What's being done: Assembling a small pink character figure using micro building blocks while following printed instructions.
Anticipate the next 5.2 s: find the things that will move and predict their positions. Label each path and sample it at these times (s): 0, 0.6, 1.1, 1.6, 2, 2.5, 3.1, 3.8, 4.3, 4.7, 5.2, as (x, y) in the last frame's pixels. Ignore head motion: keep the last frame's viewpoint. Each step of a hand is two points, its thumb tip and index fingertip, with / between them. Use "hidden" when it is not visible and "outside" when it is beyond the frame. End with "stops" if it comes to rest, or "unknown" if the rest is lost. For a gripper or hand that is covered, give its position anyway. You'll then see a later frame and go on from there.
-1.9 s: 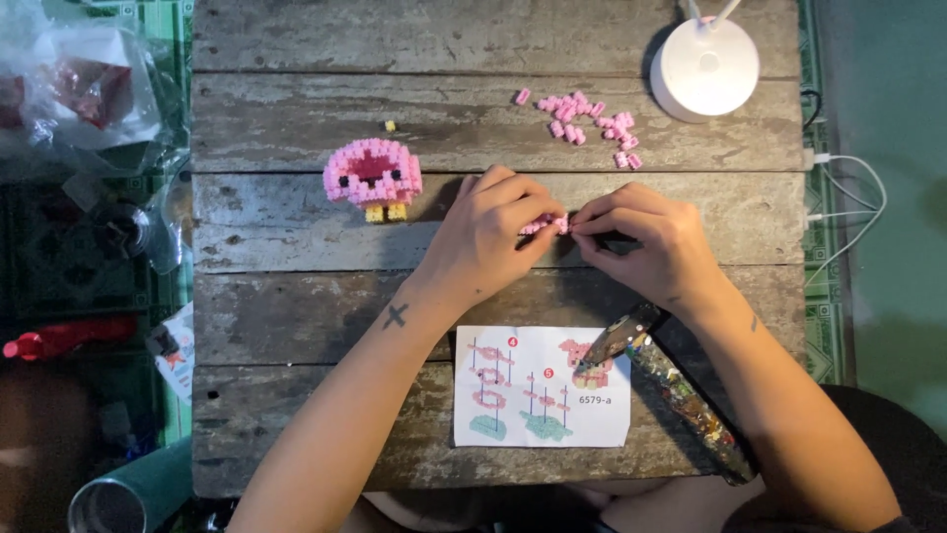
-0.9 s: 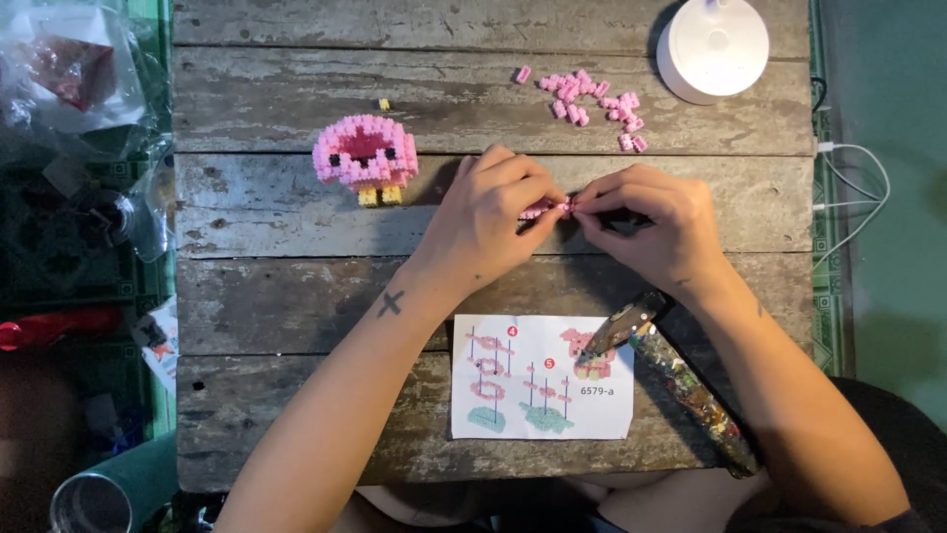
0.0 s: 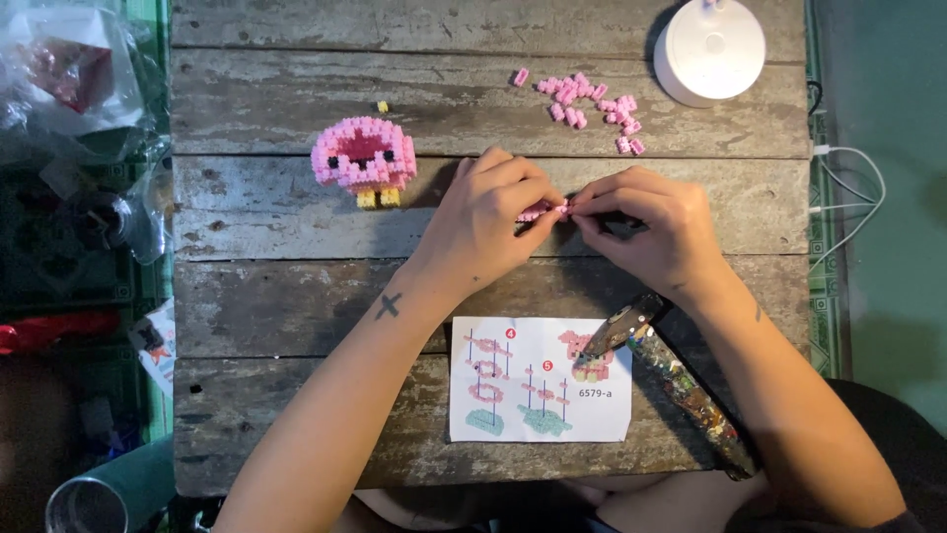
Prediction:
pink micro brick: hidden hidden hidden hidden (552, 105) (570, 197) (573, 211) (572, 212) (571, 212) (569, 210) hidden
left hand: (553, 212)/(554, 207) (547, 213)/(556, 203) (551, 213)/(557, 205) (545, 211)/(552, 203) (539, 213)/(546, 201) (545, 215)/(554, 204) (551, 218)/(557, 201) (553, 217)/(558, 202) (553, 217)/(558, 202) (552, 217)/(559, 202) (520, 152)/(548, 155)
right hand: (580, 213)/(586, 214) (579, 214)/(589, 216) (582, 212)/(584, 213) (588, 210)/(584, 201) (559, 107)/(562, 99) (593, 203)/(589, 192) (595, 214)/(592, 216) (586, 221)/(588, 221) (585, 222)/(587, 221) (582, 223)/(584, 221) (636, 192)/(623, 191)

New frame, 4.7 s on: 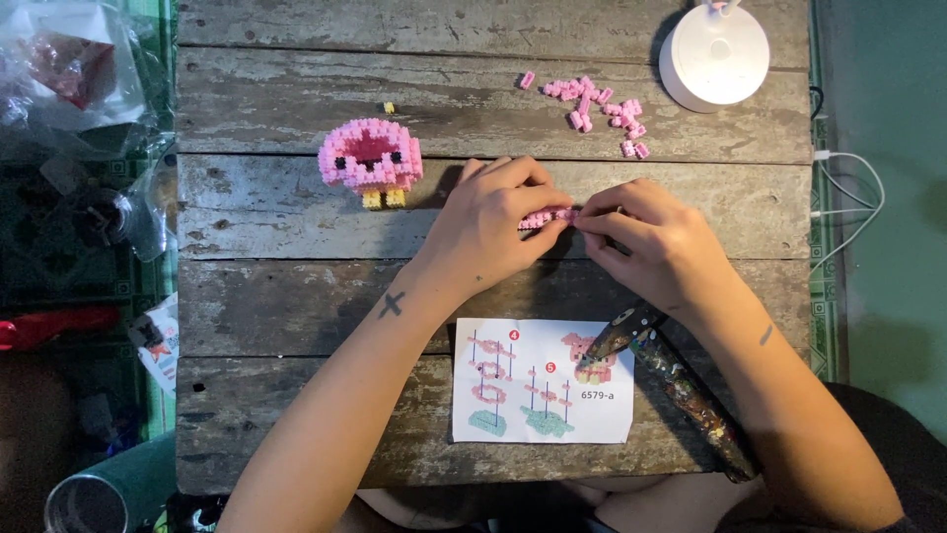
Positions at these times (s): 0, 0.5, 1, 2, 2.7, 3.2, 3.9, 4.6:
pink micro brick: hidden hidden hidden (596, 180) (576, 226) (580, 227) hidden hidden
pink micro brick: hidden hidden hidden hidden hidden hidden (620, 204) (597, 226)
left hand: (559, 222)/(566, 207) (528, 157)/(556, 161) (557, 201)/(554, 215) (555, 221)/(563, 211) (561, 228)/(564, 225) stops
right hand: (589, 229)/(591, 226) (642, 198)/(630, 197) (612, 213)/(601, 203) (607, 184)/(601, 172) (601, 228)/(601, 229) (596, 230)/(599, 232) (629, 214)/(627, 203) (611, 229)/(610, 229)

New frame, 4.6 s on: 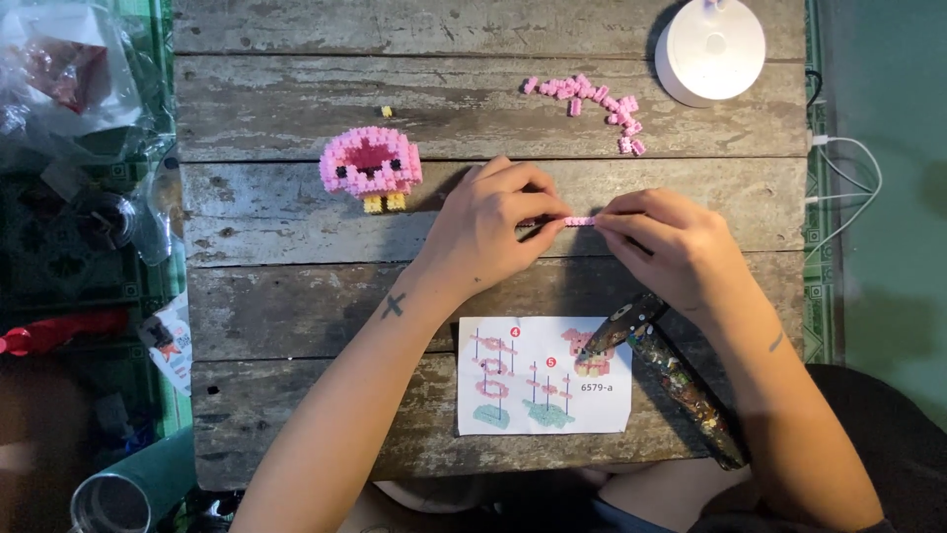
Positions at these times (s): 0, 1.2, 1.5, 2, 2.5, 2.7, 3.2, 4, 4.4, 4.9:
pink block strip assembly: (553, 221) (554, 221) (554, 223) (552, 217) (566, 169) (575, 170) stops
pink micro brick: (624, 145) (623, 156) (618, 155) (615, 170) (627, 184) (605, 197) (592, 202) (592, 203) (590, 202) hidden
left hand: (559, 222)/(560, 218) (547, 220)/(565, 209) (547, 222)/(565, 211) (522, 229)/(551, 206) (543, 201)/(549, 169) (559, 205)/(553, 173) (575, 205)/(566, 182) (576, 212)/(571, 188) (579, 216)/(573, 192) (574, 211)/(571, 171)
right hand: (608, 224)/(606, 223) (640, 165)/(633, 150) (635, 160)/(626, 143) (629, 178)/(631, 171) (635, 181)/(624, 179) (609, 200)/(610, 185) (595, 202)/(602, 180) (595, 207)/(602, 180) (592, 209)/(602, 183) (598, 193)/(603, 183)

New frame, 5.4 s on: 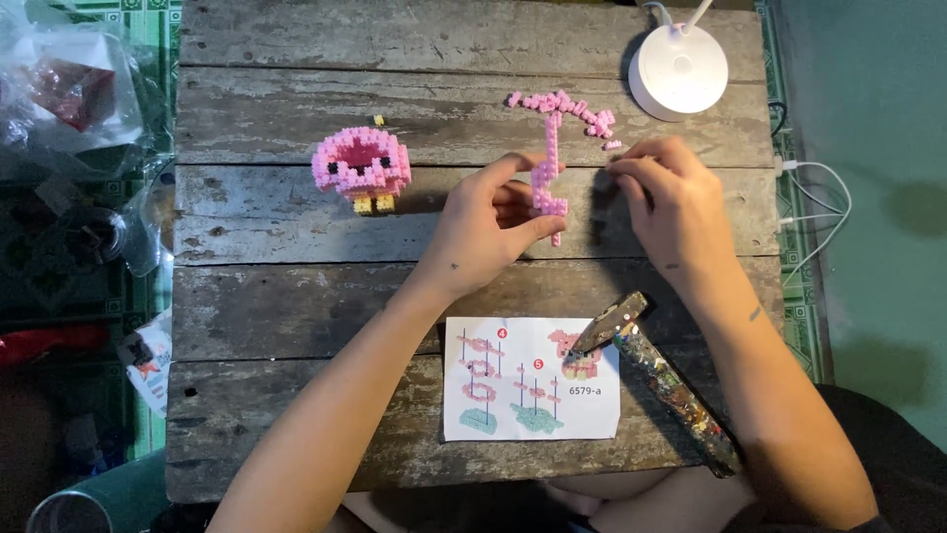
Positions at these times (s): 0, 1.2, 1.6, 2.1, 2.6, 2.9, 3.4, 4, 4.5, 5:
pink block strip assembly: (546, 181) (564, 214) (564, 215) (565, 216) (566, 217) (564, 217) (561, 215) (529, 215) (532, 219) (537, 235)
pink micro brick: (614, 160) (594, 200) (582, 207) (581, 208) (583, 211) (579, 211) hidden hidden hidden hidden
left hand: (554, 222)/(543, 164) (551, 212)/(555, 204) (555, 214)/(560, 205) (556, 221)/(562, 209) (555, 223)/(564, 212) (558, 225)/(565, 216) (558, 220)/(562, 213) (546, 222)/(545, 200) (530, 224)/(533, 211) (531, 234)/(528, 224)
right hand: (624, 175)/(610, 168) (595, 194)/(589, 187) (586, 203)/(585, 197) (586, 207)/(584, 199) (584, 213)/(584, 202) (580, 218)/(581, 203) (578, 208)/(586, 190) (564, 218)/(564, 216) (561, 241)/(561, 238) (579, 211)/(577, 208)

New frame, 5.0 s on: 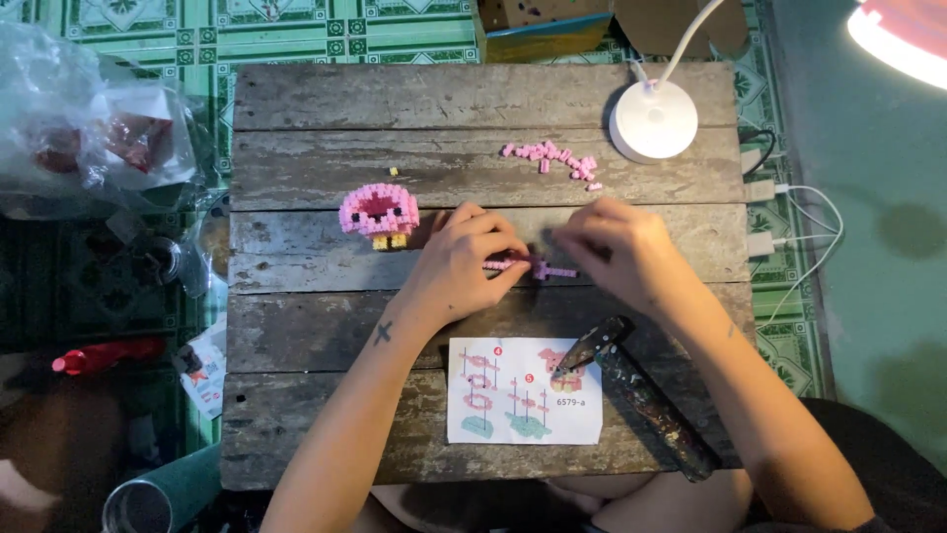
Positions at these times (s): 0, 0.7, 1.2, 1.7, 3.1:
pink micro brick: hidden (498, 163) (521, 198) (534, 200) (534, 203)
pink micro brick: hidden (531, 166) (549, 196) (541, 199) (541, 204)
left hand: (524, 264)/(522, 256) (501, 166)/(500, 165) (520, 199)/(518, 190) (536, 205)/(533, 195) (538, 208)/(532, 195)
right hand: (567, 245)/(564, 242) (537, 179)/(541, 167) (548, 206)/(553, 187) (542, 204)/(547, 190) (540, 207)/(547, 194)

